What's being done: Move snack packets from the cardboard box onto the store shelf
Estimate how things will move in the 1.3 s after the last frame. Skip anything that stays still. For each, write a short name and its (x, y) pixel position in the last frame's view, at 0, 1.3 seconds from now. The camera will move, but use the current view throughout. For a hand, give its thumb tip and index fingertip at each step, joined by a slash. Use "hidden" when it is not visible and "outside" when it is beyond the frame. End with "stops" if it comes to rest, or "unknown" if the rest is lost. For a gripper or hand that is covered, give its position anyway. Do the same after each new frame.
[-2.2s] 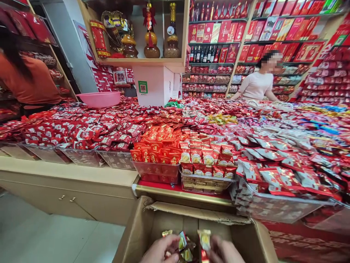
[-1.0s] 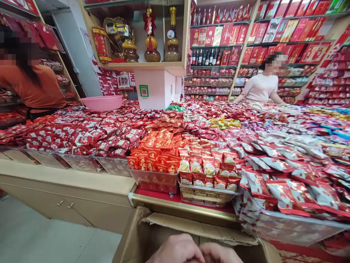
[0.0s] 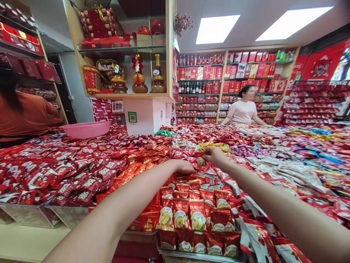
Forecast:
red and gold durian snack packet: (200, 158) (193, 162)
left hand: (196, 175)/(193, 176) (181, 173)/(186, 171)
right hand: (204, 157)/(203, 158) (197, 171)/(198, 174)

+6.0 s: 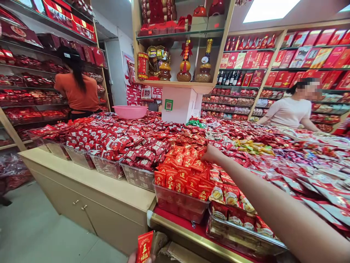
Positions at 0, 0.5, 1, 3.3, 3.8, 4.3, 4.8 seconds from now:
right hand: (204, 159)/(205, 156) (205, 155)/(203, 156) (206, 155)/(203, 155) (200, 155)/(198, 154) unknown

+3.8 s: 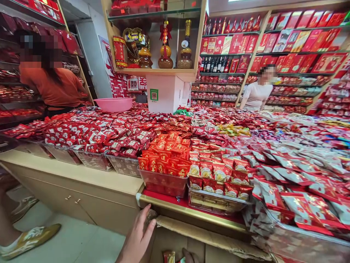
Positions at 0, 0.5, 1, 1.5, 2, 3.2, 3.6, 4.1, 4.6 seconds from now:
white and red snack packet: hidden outside (210, 230) (203, 238) (207, 240) (230, 220) (256, 165) (234, 136) hidden
left hand: (151, 220)/(150, 206) (157, 233)/(157, 214) outside/(209, 244) (201, 231)/(196, 212) (207, 229)/(201, 213) (222, 211)/(220, 205) (219, 171)/(223, 165) (226, 147)/(230, 148) (227, 148)/(231, 150)

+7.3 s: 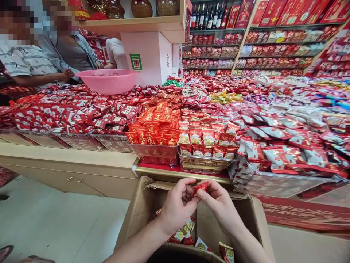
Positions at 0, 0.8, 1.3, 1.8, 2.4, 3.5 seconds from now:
red and gold durian snack packet: (201, 188) (193, 190) (195, 193) (207, 148) (208, 145) (209, 139)
left hand: (200, 196)/(196, 181) (195, 196)/(186, 182) (194, 198)/(188, 183) (195, 154)/(199, 148) (198, 142)/(195, 144) (207, 144)/(205, 144)
right hand: (200, 191)/(200, 187) (200, 189)/(201, 177) (201, 194)/(202, 192) (220, 148)/(215, 146) (211, 141)/(208, 144) (212, 147)/(210, 149)

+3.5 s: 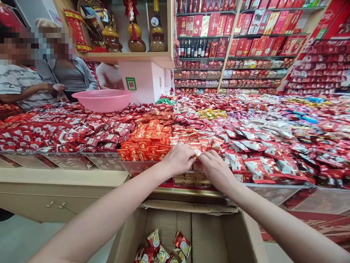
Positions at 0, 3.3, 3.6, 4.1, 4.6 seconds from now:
red and gold durian snack packet: hidden hidden (170, 206) (184, 202) (180, 196)
right hand: (201, 162)/(199, 164) (218, 142)/(217, 140) (216, 143)/(217, 139) (185, 203)/(186, 198) (193, 193)/(188, 178)

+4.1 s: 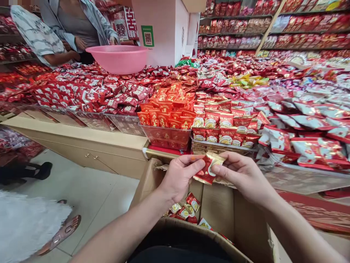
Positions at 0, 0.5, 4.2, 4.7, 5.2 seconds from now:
red and gold durian snack packet: (209, 167) (204, 161) hidden hidden hidden
right hand: (211, 168)/(210, 164) (223, 160)/(216, 144) (197, 96)/(192, 99) unknown

